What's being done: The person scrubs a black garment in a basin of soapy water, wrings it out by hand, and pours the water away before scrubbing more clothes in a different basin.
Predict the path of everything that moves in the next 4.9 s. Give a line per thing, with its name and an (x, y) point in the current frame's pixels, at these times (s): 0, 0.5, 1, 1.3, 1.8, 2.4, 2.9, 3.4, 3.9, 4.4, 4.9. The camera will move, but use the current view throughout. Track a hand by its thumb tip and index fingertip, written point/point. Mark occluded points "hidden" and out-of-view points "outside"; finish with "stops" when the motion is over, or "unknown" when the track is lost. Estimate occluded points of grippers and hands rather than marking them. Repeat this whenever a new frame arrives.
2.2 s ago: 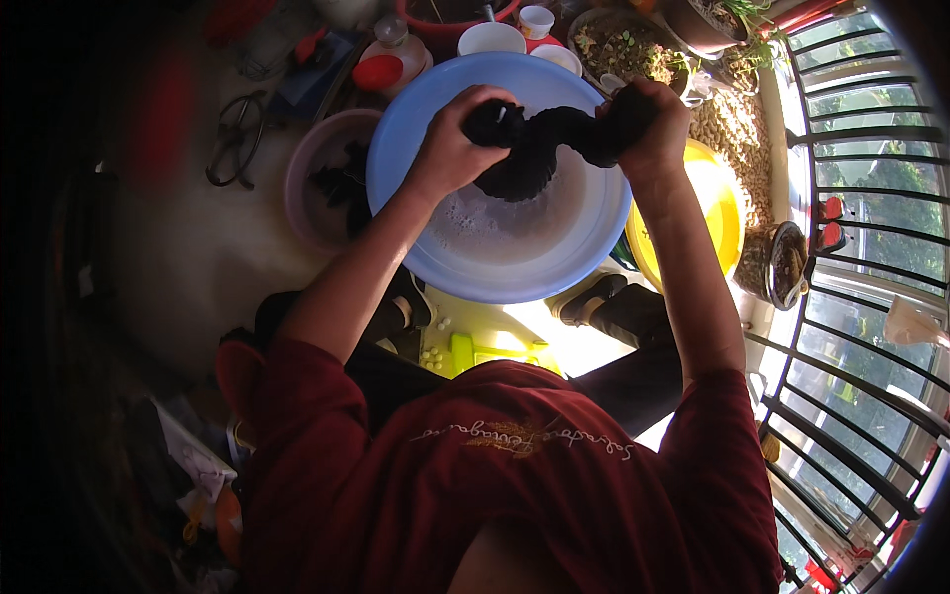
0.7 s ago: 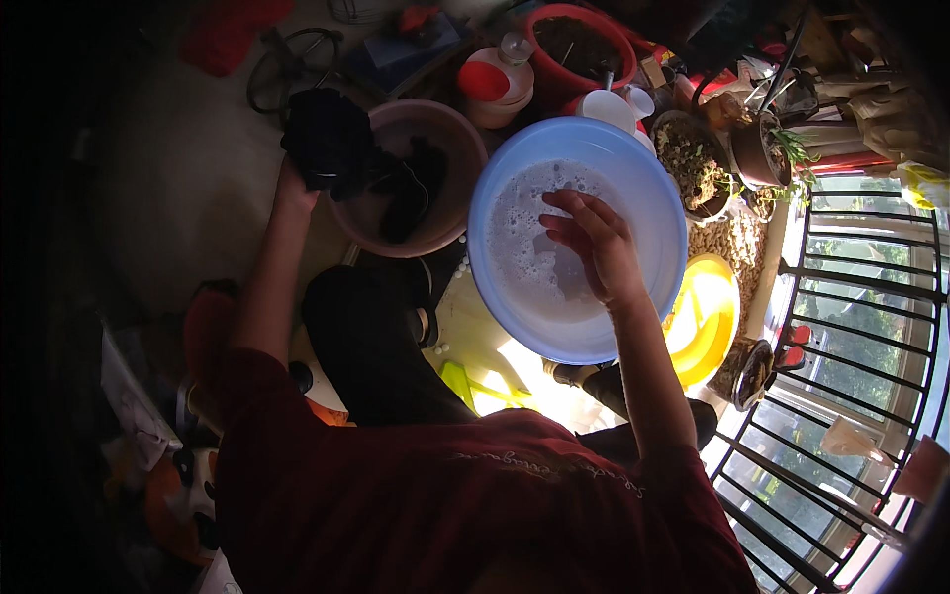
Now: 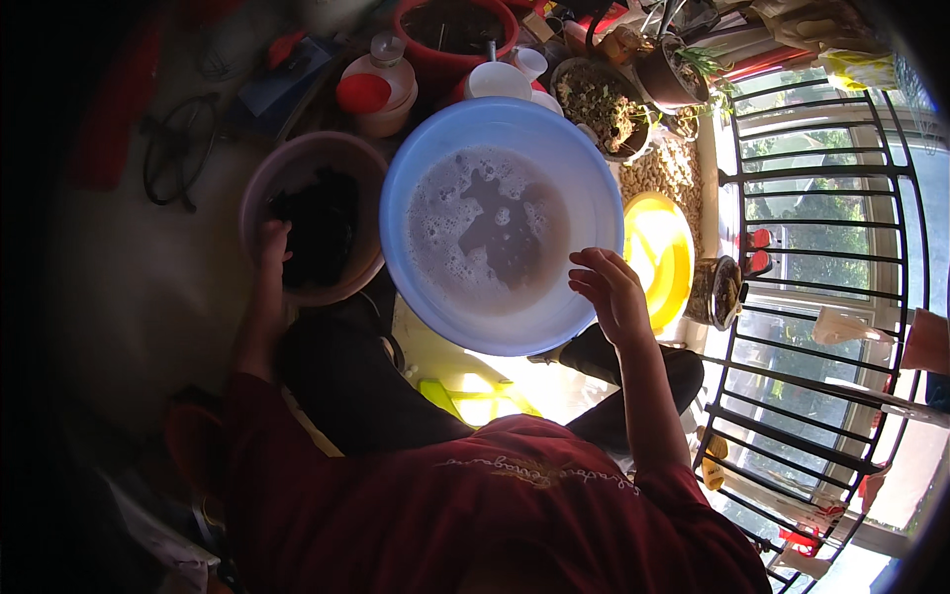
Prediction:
light blue plastic basin: (500, 226) (500, 226) (503, 226) (493, 224) (493, 229) (515, 217) (525, 216) (510, 257) (530, 229) (551, 231) (703, 320)
left hand: (290, 220)/(286, 221) (372, 155)/(373, 151) (377, 195)/(362, 171) (366, 188)/(364, 177) (360, 165)/(362, 177) (394, 133)/(404, 143) (366, 151)/(378, 150) (361, 168)/(370, 176) (378, 145)/(388, 151) (391, 132)/(400, 137) (674, 163)/(665, 169)
right hand: (598, 255)/(585, 252) (525, 297)/(529, 260) (592, 281)/(618, 249) (591, 261)/(617, 242) (590, 241)/(587, 245) (608, 245)/(602, 244) (630, 247)/(624, 244) (635, 245)/(616, 248) (657, 243)/(628, 240) (670, 254)/(641, 252) (773, 353)/(754, 342)

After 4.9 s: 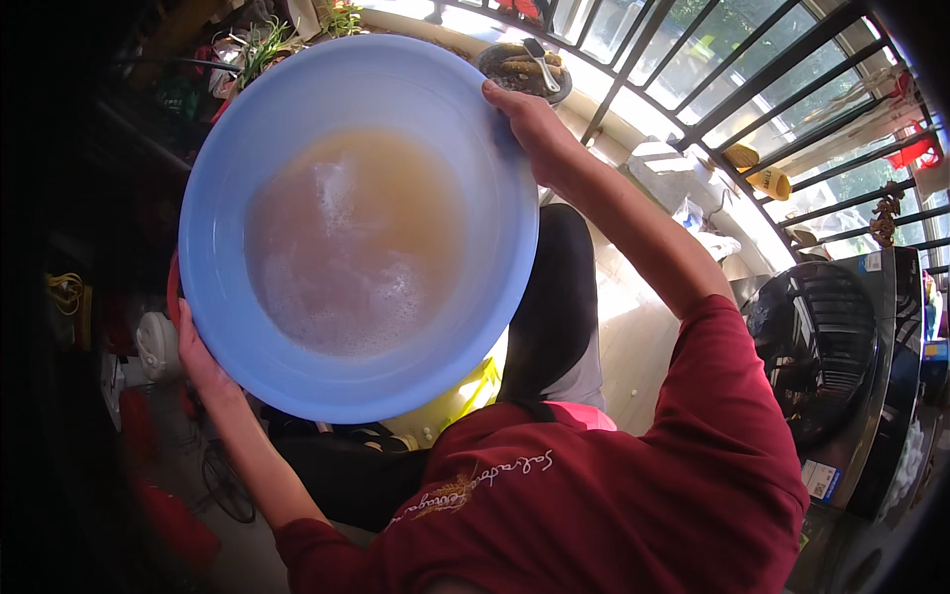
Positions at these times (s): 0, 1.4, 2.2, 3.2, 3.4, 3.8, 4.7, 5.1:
light blue plastic basin: (358, 229) (669, 196) (676, 176) (690, 155) (682, 159) (684, 153) (629, 157) (629, 157)
left hand: (182, 300)/(203, 279) (605, 146)/(608, 138) (626, 179)/(625, 184) (623, 142)/(631, 143) (405, 181)/(413, 170) (304, 375)/(302, 365) (216, 515)/(213, 510) (305, 504)/(310, 503)
right hand: (485, 83)/(468, 109) (754, 212)/(746, 227) (728, 228)/(718, 232) (721, 212)/(711, 211) (693, 204)/(684, 206) (716, 194)/(706, 200) (306, 386)/(308, 389) (284, 404)/(285, 389)

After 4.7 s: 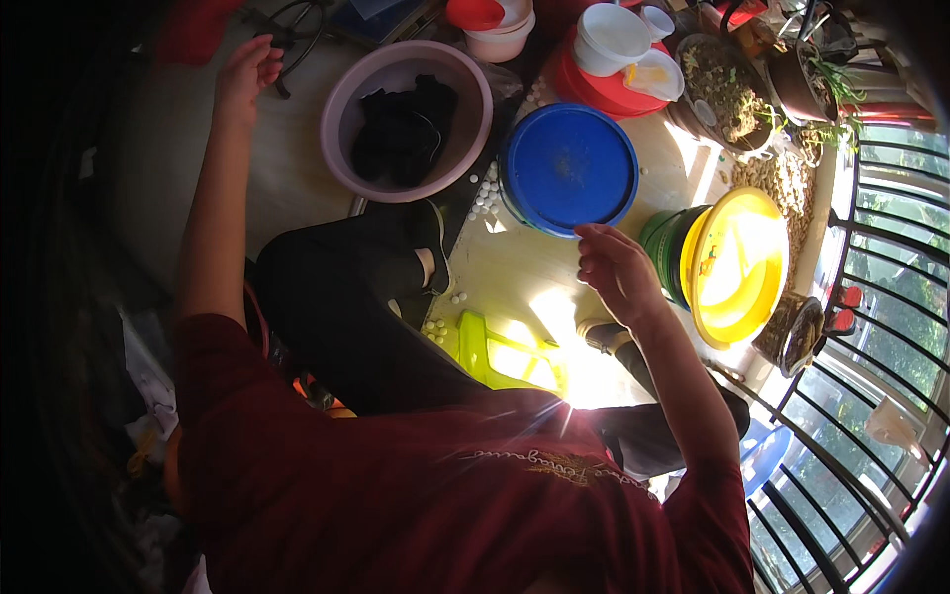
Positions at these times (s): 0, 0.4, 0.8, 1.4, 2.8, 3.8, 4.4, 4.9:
pink plastic basin: (407, 122) (404, 123) (414, 141) (458, 110) (586, 173) stops
black garment with white piping: (423, 119) (423, 119) (423, 119) (423, 119) (565, 147) (580, 171) (570, 161) (577, 159)
left hand: (267, 49)/(272, 41) (310, 152)/(311, 155) (320, 147)/(336, 140) (309, 77)/(331, 77) (551, 213)/(561, 158) (561, 176)/(564, 123) (561, 168)/(551, 157) (550, 186)/(531, 157)
right hand: (592, 235)/(581, 230) (472, 123)/(485, 115) (484, 99)/(487, 108) (609, 102)/(577, 97) (596, 200)/(622, 180) (582, 185)/(634, 187) (600, 175)/(601, 181) (638, 182)/(631, 175)

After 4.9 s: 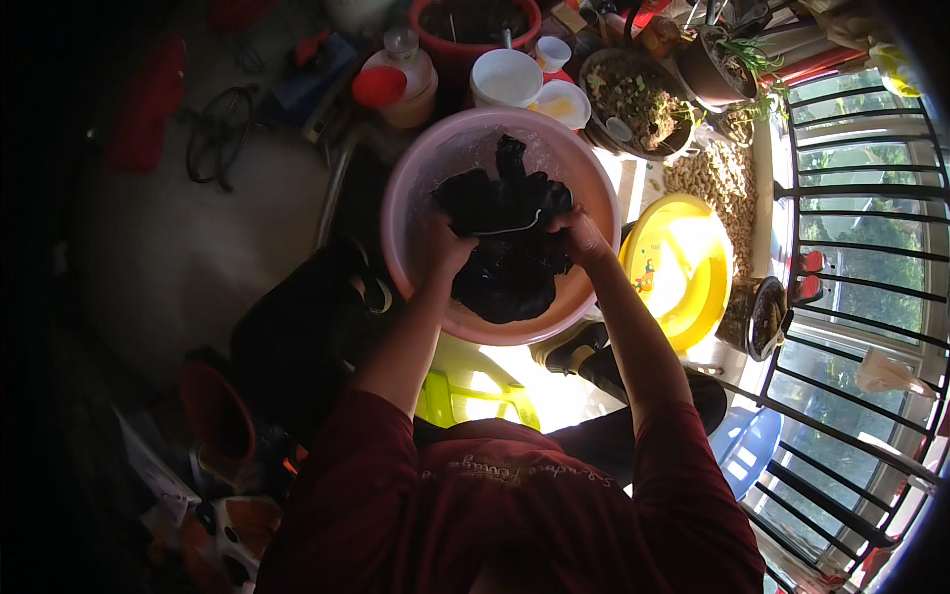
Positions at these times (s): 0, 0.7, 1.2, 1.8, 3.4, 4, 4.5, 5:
black garment with white piping: (502, 205) (509, 212) (501, 200) (486, 202) (535, 200) (529, 223) (510, 249) (512, 252)
left hand: (473, 243)/(452, 217) (469, 240)/(465, 200) (492, 255)/(492, 210) (509, 279)/(509, 258) (462, 195)/(463, 156) (464, 225)/(469, 185) (465, 334)/(471, 325) (484, 328)/(499, 317)
right hand: (551, 223)/(544, 217) (549, 205)/(562, 188) (501, 240)/(516, 212) (484, 183)/(494, 158) (620, 216)/(616, 211) (608, 236)/(593, 220) (562, 323)/(548, 312) (548, 339)/(547, 319)

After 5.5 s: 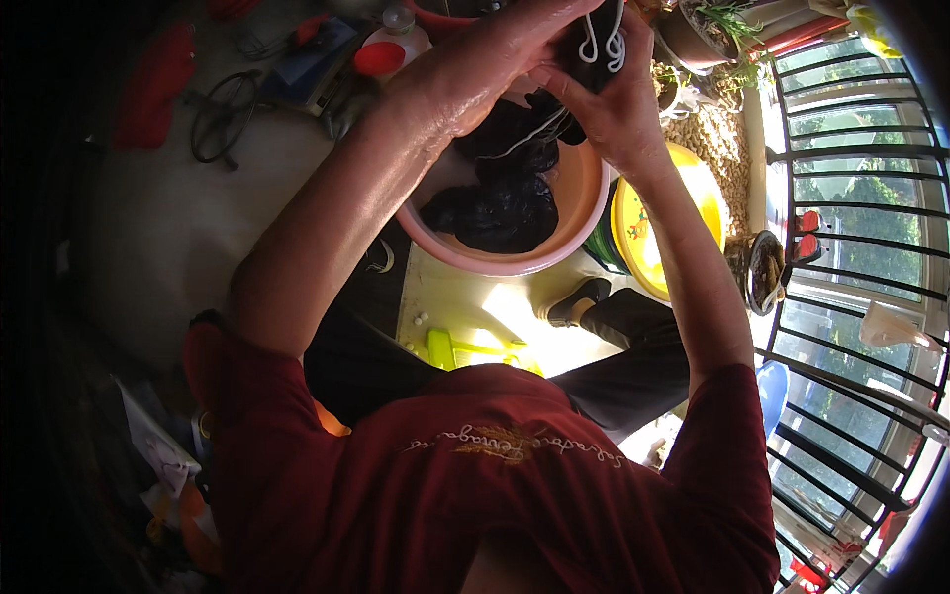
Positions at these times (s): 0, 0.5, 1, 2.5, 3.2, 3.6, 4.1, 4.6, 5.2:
black garment with white piping: (542, 104) (553, 32) (506, 54) (457, 178) (477, 146) (465, 163) (466, 168) (464, 144) (460, 171)
left hand: outside (586, 85)/outside (518, 27)/(508, 7) (504, 218)/(511, 212) (497, 129)/(518, 141) (494, 149)/(504, 146) (487, 141)/(499, 155) (492, 146)/(501, 146) (500, 147)/(493, 151)

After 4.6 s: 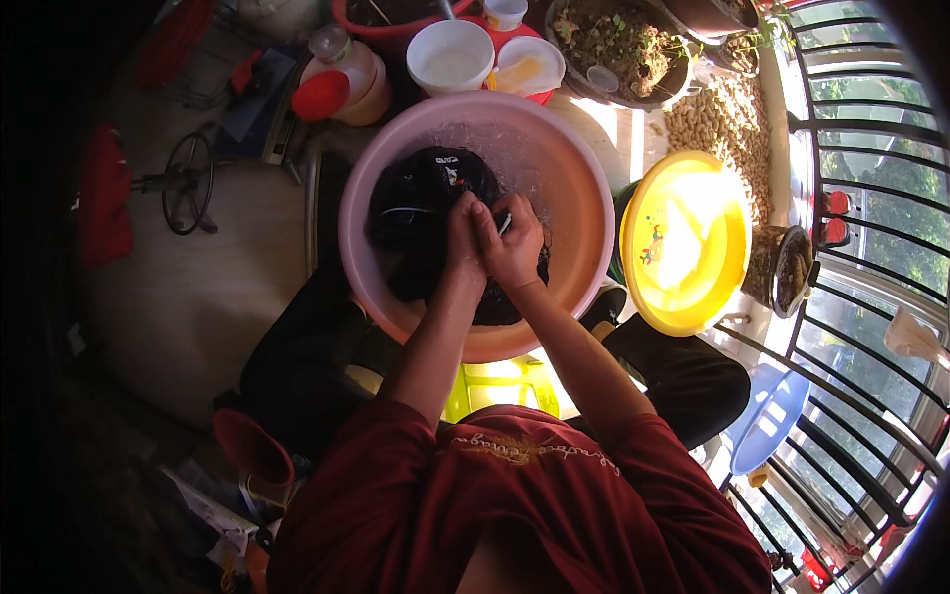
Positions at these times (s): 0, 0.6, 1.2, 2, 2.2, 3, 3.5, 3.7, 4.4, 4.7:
left hand: (470, 198)/(481, 198) (484, 181)/(478, 182) (465, 194)/(484, 201) (468, 169)/(496, 172) (471, 194)/(501, 185) (448, 199)/(479, 192) (477, 172)/(472, 167) (467, 179)/(465, 175) (462, 189)/(496, 186) (467, 193)/(488, 186)
right hand: (481, 206)/(495, 204) (540, 184)/(535, 187) (471, 211)/(494, 209) (512, 204)/(521, 200) (469, 229)/(493, 221) (460, 237)/(470, 192) (496, 236)/(500, 184) (510, 218)/(505, 180) (480, 211)/(489, 187) (506, 169)/(508, 168)

